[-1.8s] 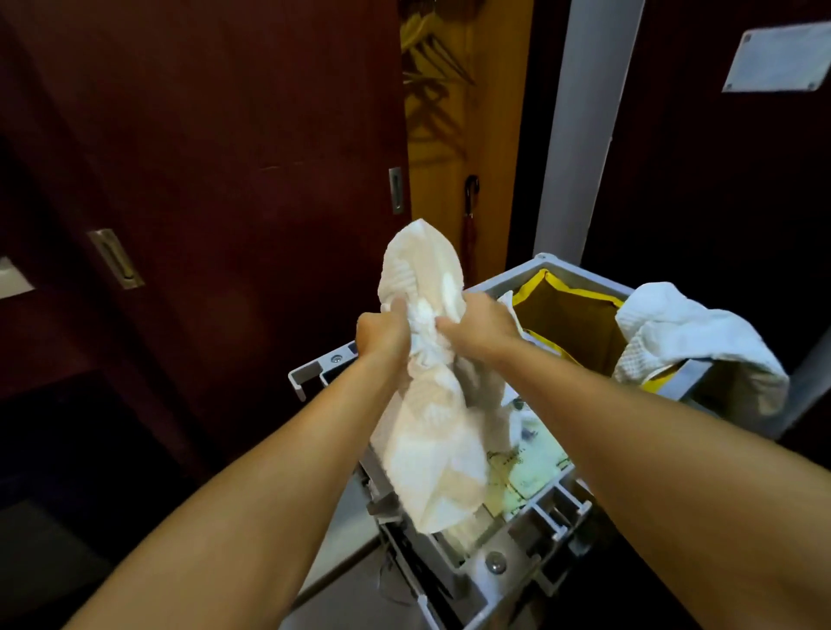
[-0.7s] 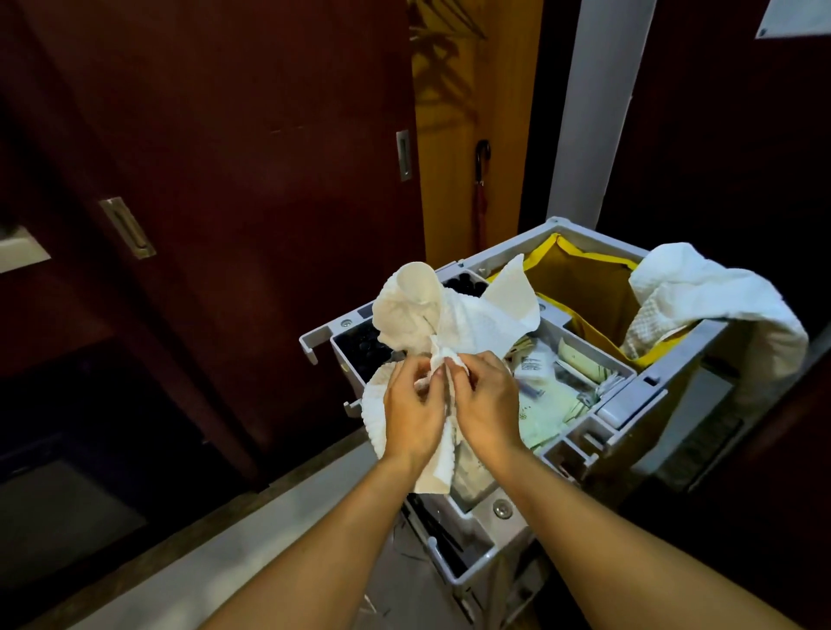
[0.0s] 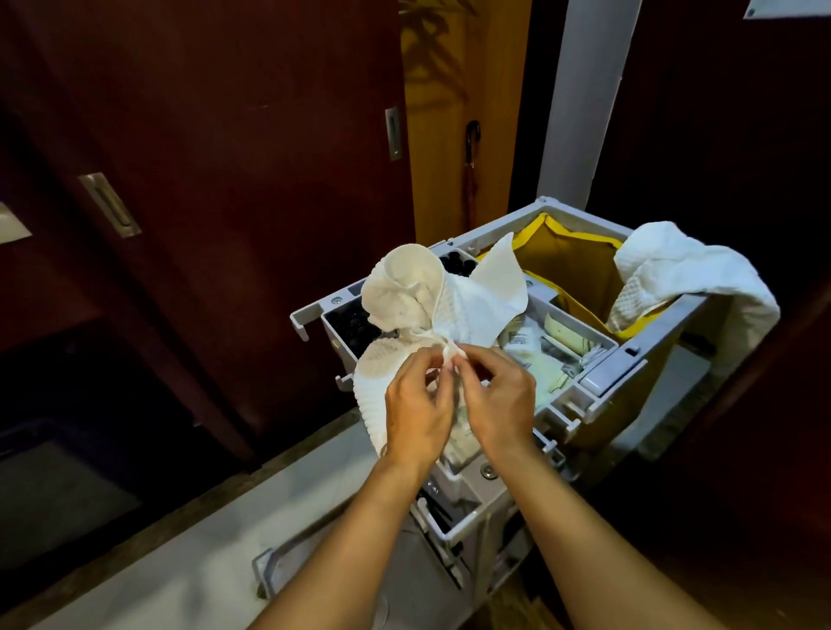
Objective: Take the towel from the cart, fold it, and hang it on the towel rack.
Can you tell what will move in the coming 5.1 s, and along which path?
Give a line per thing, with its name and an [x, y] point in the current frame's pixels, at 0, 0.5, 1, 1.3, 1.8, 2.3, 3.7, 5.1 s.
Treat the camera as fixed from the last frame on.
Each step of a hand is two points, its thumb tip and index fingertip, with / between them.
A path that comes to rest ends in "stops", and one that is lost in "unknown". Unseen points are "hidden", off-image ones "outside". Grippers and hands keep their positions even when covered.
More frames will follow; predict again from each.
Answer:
white textured towel: [431, 327] [430, 327] [433, 326] [435, 323] [445, 346] [420, 340] [432, 346] [425, 363]
left hand: [449, 360]/[454, 356] [442, 351]/[451, 356] [446, 358]/[461, 338] [450, 349]/[456, 338] [456, 286]/[455, 283] [365, 242]/[362, 228] [364, 266]/[378, 256] [318, 297]/[328, 290]
right hand: [461, 358]/[456, 343] [454, 358]/[447, 343] [455, 364]/[447, 354] [457, 355]/[458, 351] [463, 355]/[464, 340] [432, 373]/[446, 349] [436, 341]/[444, 296] [433, 276]/[425, 278]

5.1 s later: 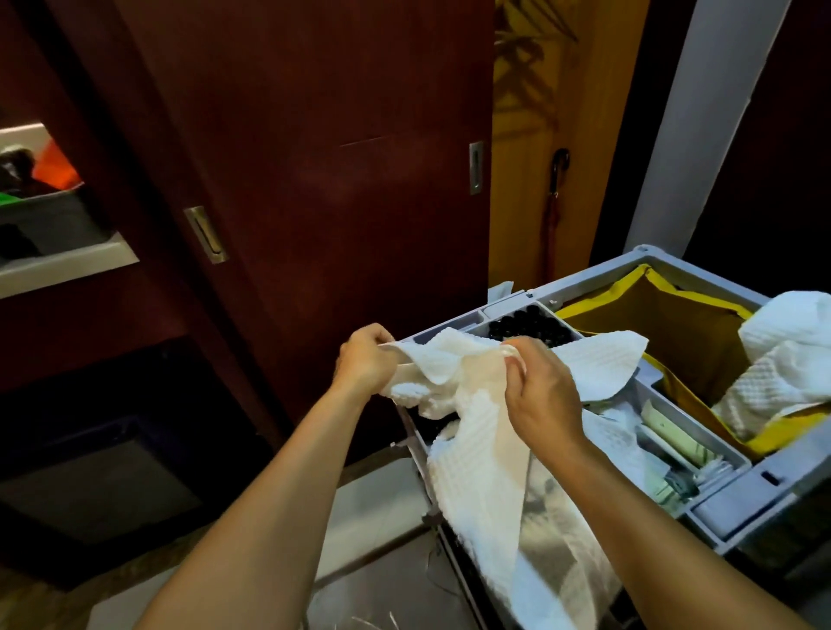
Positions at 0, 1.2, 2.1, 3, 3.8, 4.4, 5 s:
white textured towel: [493, 455] [524, 432] [530, 431] [550, 380] [583, 330] [567, 244] [539, 172]
left hand: [382, 357]/[393, 351] [409, 335]/[387, 356] [413, 377]/[415, 354] [405, 280]/[378, 283] [413, 195]/[403, 196] outside/[361, 35] outside
right hand: [512, 355]/[503, 354] [597, 322]/[582, 322] [586, 302]/[569, 304] [681, 241]/[663, 246] [762, 155]/[742, 167] outside outside

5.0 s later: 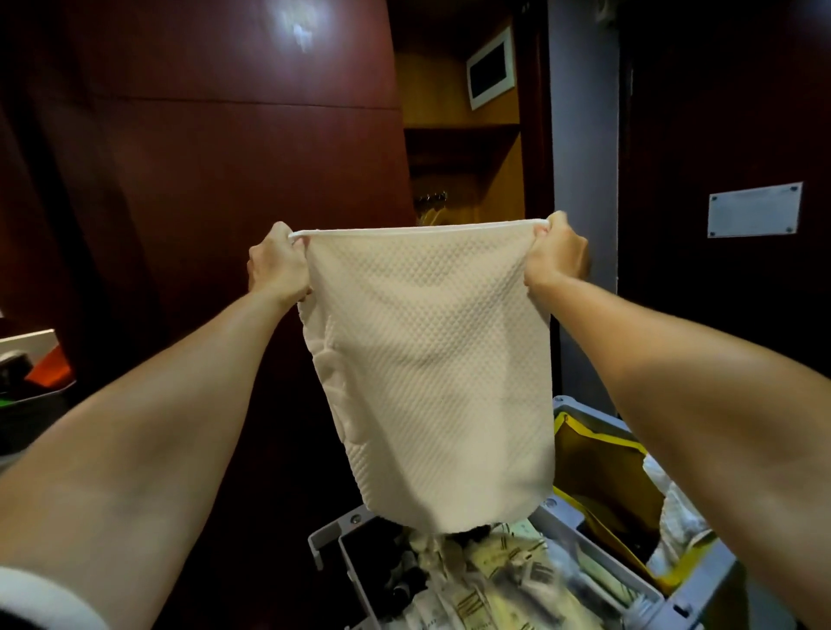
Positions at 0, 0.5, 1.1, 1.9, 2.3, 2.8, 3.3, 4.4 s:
white textured towel: [435, 370] [423, 349] [420, 430] [437, 512] [434, 514] [435, 520] [441, 526] [448, 521]
left hand: [295, 236]/[294, 254] [300, 239]/[298, 251] [313, 286]/[311, 306] [379, 331]/[370, 343] [412, 349]/[403, 357] [405, 354]/[401, 369] [397, 395]/[405, 377] [419, 410]/[404, 407]
right hand: [549, 225]/[546, 237] [541, 226]/[530, 239] [549, 276]/[545, 283] [453, 349]/[457, 357] [416, 350]/[427, 352] [416, 354]/[427, 360] [433, 378]/[434, 371] [465, 400]/[463, 376]

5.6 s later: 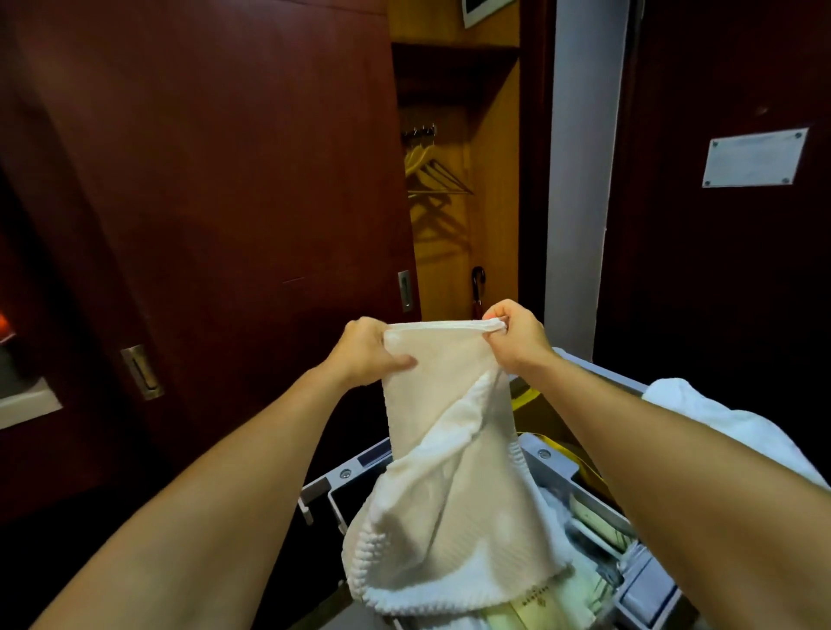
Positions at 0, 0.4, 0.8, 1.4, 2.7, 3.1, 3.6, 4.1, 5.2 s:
white textured towel: [452, 474] [435, 372] [418, 336] [422, 391] [437, 372] [434, 379] [388, 379] [410, 411] [451, 397]
left hand: [414, 364]/[403, 355] [418, 213]/[379, 223] [412, 157]/[359, 156] [416, 244]/[385, 232] [444, 448]/[406, 421] [400, 382]/[402, 388] [360, 359]/[350, 353] [396, 354]/[385, 346] [334, 296]/[302, 283]
right hand: [490, 328]/[484, 324] [495, 194]/[496, 194] [501, 147]/[499, 146] [483, 225]/[478, 221] [438, 228]/[427, 230] [476, 239]/[466, 240] [499, 355]/[521, 336] [415, 389]/[401, 352] [441, 323]/[441, 309]

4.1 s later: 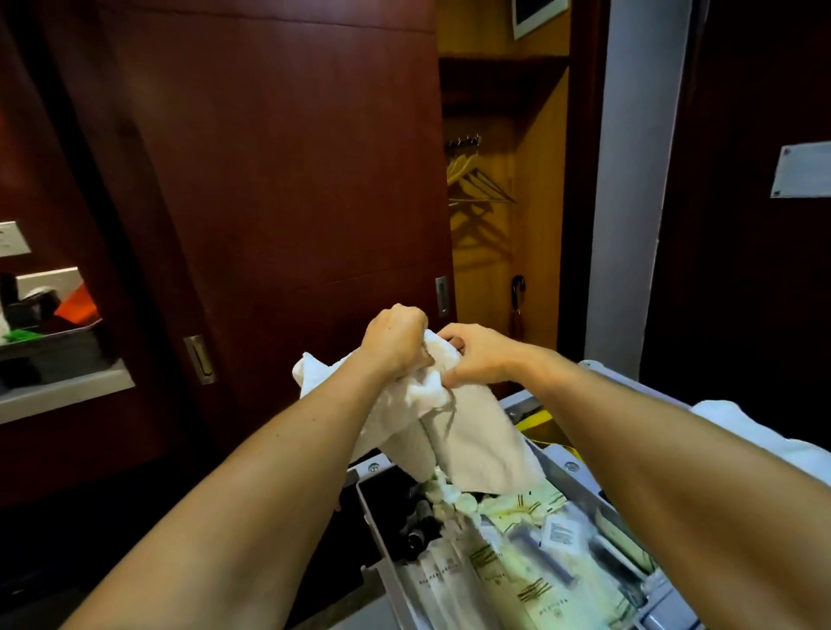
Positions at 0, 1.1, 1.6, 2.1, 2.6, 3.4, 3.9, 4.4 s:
white textured towel: [435, 409] [476, 399] [473, 388] [475, 398] [470, 418] [478, 417] [469, 419] [474, 424]
left hand: [424, 355]/[415, 346] [369, 297]/[342, 284] [409, 348]/[455, 391] [426, 362]/[429, 370] [413, 388]/[438, 403] [400, 328]/[438, 345] [435, 358]/[418, 339] [467, 360]/[456, 342]
right hand: [440, 388]/[430, 353] [469, 327]/[470, 314] [497, 324]/[481, 330] [508, 342]/[487, 348] [493, 325]/[470, 334] [489, 349]/[481, 352] [476, 350]/[489, 343] [444, 312]/[457, 319]

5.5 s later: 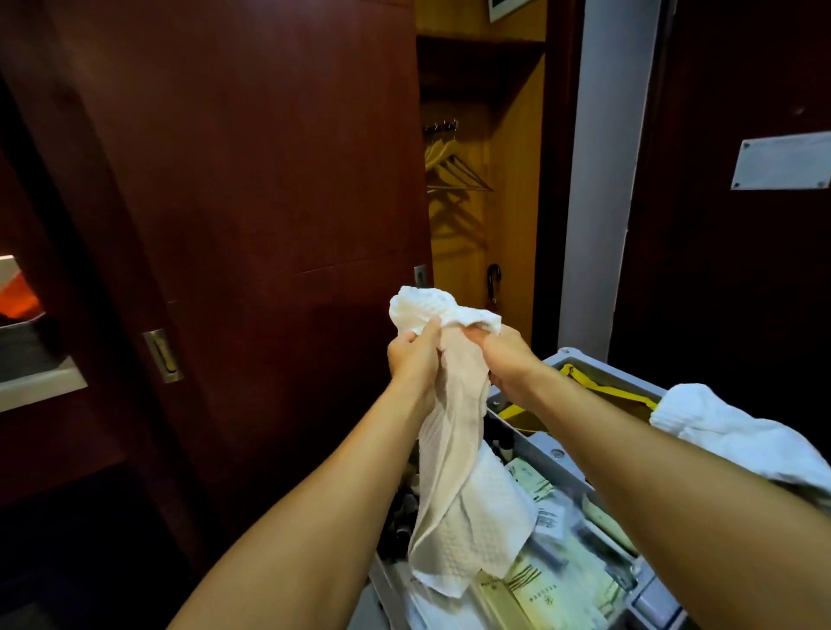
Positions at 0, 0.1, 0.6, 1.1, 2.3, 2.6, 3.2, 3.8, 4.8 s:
white textured towel: [457, 442] [455, 442] [456, 452] [453, 472] [475, 500] [454, 512] [452, 493] [437, 473] [440, 447]
left hand: [438, 320]/[438, 339] [426, 321]/[434, 333] [445, 329]/[441, 324] [443, 345]/[433, 366] [410, 514]/[429, 510] [376, 497]/[399, 485] [346, 428]/[372, 418] [303, 404]/[315, 406] [293, 387]/[299, 390]
right hand: [461, 321]/[458, 324] [460, 319]/[446, 327] [453, 332]/[463, 301] [436, 379]/[439, 337] [492, 474]/[482, 427] [460, 521]/[464, 490] [471, 461]/[508, 464] [505, 450]/[510, 434] [500, 386]/[512, 383]

